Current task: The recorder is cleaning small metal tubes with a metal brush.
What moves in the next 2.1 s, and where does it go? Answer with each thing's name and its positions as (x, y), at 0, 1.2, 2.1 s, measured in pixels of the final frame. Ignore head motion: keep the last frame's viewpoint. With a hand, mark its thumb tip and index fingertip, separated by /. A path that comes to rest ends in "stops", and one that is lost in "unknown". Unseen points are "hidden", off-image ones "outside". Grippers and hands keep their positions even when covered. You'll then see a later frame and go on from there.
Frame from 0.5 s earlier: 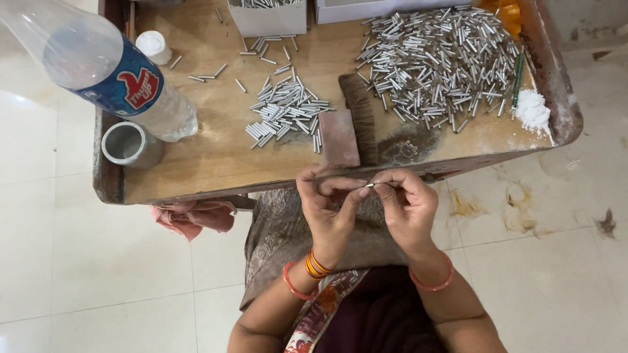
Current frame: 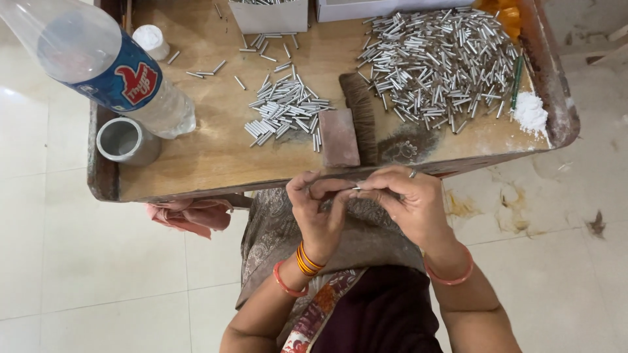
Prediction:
left hand: (347, 189)/(317, 174) (350, 190)/(322, 168) (361, 162)/(362, 137)
right hand: (365, 194)/(366, 184) (355, 193)/(357, 177) (376, 162)/(373, 148)

